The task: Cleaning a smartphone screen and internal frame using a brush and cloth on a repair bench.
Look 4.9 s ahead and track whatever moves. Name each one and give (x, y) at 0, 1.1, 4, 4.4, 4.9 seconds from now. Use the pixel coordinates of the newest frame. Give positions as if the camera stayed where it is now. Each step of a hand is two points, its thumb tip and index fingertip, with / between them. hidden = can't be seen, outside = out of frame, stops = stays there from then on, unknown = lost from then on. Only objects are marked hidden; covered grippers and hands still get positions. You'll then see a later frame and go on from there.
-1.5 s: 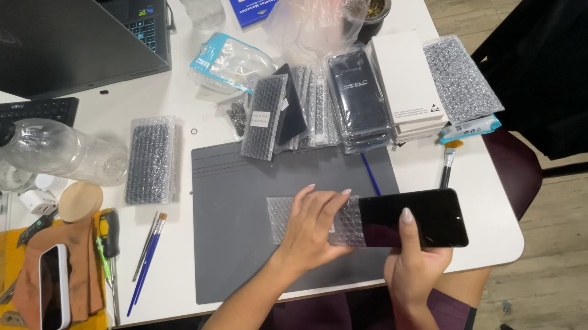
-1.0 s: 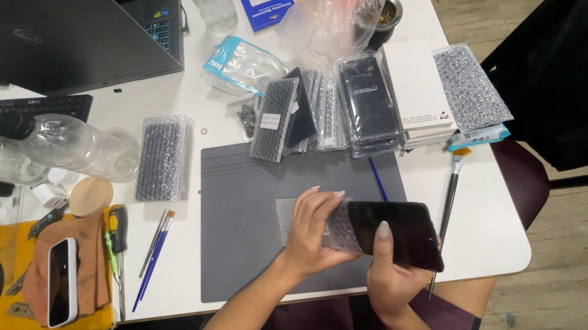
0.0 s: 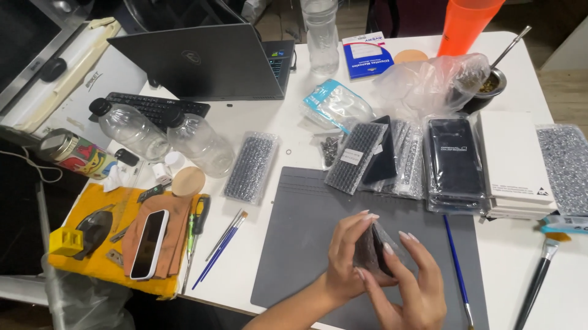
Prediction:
bubble wrap sleeve with barcode label: (367, 248) (315, 172) (254, 160) stops
bubble wrap sleeve with white label: (356, 157) (356, 157) hidden (419, 298) (420, 301)
left hand: (400, 273)/(369, 221) (322, 193)/(295, 157) (266, 172)/(236, 138) stops
right hand: (363, 267)/(387, 251) (472, 292)/(464, 287) unknown

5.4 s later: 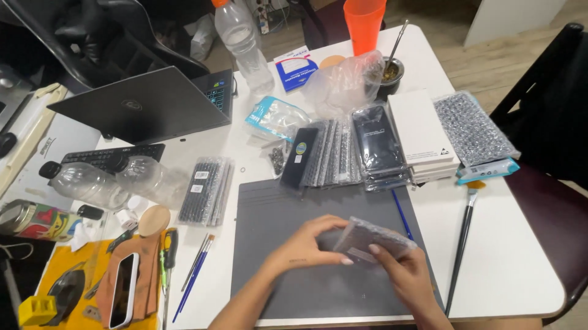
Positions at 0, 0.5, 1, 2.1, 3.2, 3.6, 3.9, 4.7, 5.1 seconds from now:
bubble wrap sleeve with white label: (373, 243) (361, 235) (357, 234) (341, 221) (317, 227) (312, 238) (307, 237) (321, 264) (320, 267)
black phone screen: hidden hidden hidden (343, 221) (419, 241) (404, 247) (364, 249) (349, 234) (337, 231)
left hand: (347, 259)/(350, 227) (355, 242)/(355, 238) (332, 238)/(336, 226) (293, 209)/(300, 214) (284, 193)/(287, 198) (288, 199)/(283, 215) (294, 201)/(294, 212) (306, 217)/(301, 229) (299, 213)/(307, 203)
right hand: (373, 246)/(369, 235) (379, 232)/(372, 221) (376, 221)/(370, 227) (378, 252)/(376, 243) (463, 262)/(455, 261) (452, 262)/(441, 260) (407, 255)/(402, 260) (377, 262)/(375, 247) (358, 265)/(357, 245)

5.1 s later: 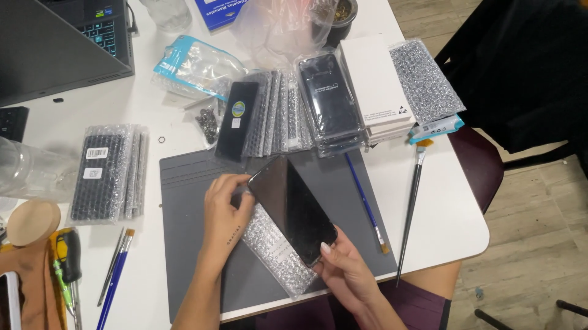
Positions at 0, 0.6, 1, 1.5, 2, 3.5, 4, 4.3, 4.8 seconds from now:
black phone screen: (292, 210) (267, 216) (299, 221) (304, 219) (296, 221) stops
large black-handled brush: (411, 204) (411, 204) (419, 203) (426, 236) (328, 231) (312, 232) (320, 223) (305, 241) (313, 248)
left hand: (244, 194)/(252, 180) (232, 185)/(296, 183) (271, 184)/(325, 191) (275, 179)/(328, 185) (266, 180)/(317, 189) (259, 180)/(313, 185) (257, 180)/(314, 183) (262, 181)/(318, 181) (257, 180)/(314, 176)
right hand: (318, 246)/(314, 221) (332, 253)/(328, 233) (413, 232)/(428, 212) (424, 258)/(423, 244) (357, 254)/(347, 237) (338, 248)/(329, 252) (340, 239)/(332, 245) (339, 249)/(331, 257) (340, 265)/(339, 272)

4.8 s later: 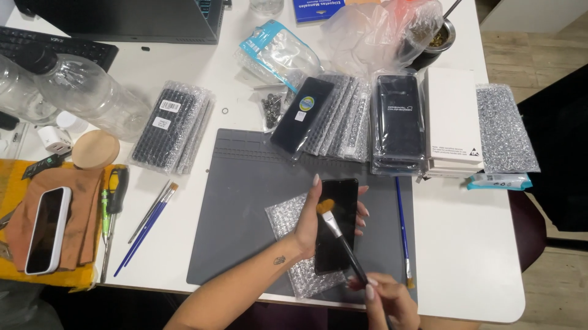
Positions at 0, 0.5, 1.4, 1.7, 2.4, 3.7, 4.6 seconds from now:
large black-handled brush: (353, 260) (361, 260) (348, 264) (362, 254) (346, 253) (361, 255) (369, 242)
right hand: (373, 285)/(370, 291) (377, 289)/(371, 299) (368, 288)/(361, 297) (372, 283)/(365, 294) (367, 275)/(360, 289) (375, 277)/(366, 289) (380, 266)/(373, 276)

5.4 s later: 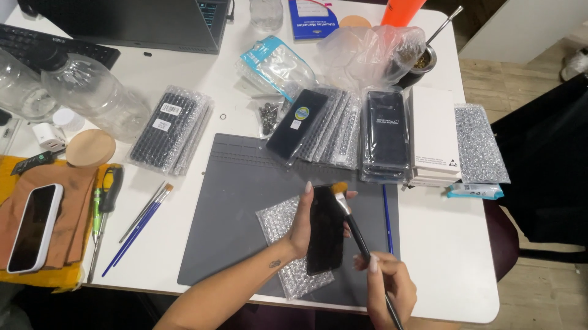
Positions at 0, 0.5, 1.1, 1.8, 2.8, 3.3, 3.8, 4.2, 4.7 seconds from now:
large black-handled brush: (362, 245) (345, 247) (344, 251) (333, 273) (345, 285) (356, 284) (354, 266) stops
left hand: (306, 185)/(357, 198) (303, 184)/(355, 196) (305, 186)/(358, 202) (299, 179)/(348, 192) (300, 178)/(350, 192) (300, 180)/(351, 193) (298, 180)/(347, 192) stops
right hand: (373, 267)/(366, 280) (361, 266)/(359, 277) (355, 274)/(351, 286) (347, 297)/(340, 309) (360, 304)/(352, 316) (368, 300)/(360, 308) (365, 283)/(358, 295) (362, 283)/(356, 293) (359, 287)/(352, 298)

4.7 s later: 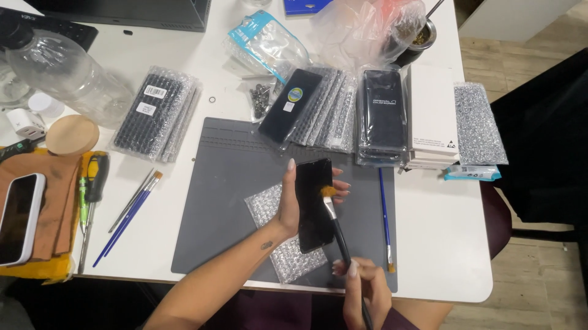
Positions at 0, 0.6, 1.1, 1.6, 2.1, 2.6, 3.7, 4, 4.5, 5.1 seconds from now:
large black-handled brush: (344, 248) (325, 269) (347, 247) (340, 268) (346, 288) (358, 282) (358, 280) (357, 274) (359, 269) (349, 271)
left hand: (289, 161)/(340, 177) (288, 161)/(340, 175) (287, 162)/(338, 176) (285, 160)/(336, 173) (284, 157)/(333, 170) stops
right hand: (353, 270)/(346, 281) (339, 291)/(334, 304) (353, 269)/(349, 283) (349, 287)/(342, 299) (371, 306)/(365, 317) (365, 296)/(368, 303) (369, 288)/(361, 304) (367, 285)/(360, 301) (368, 277)/(364, 293) (360, 272)/(358, 291)

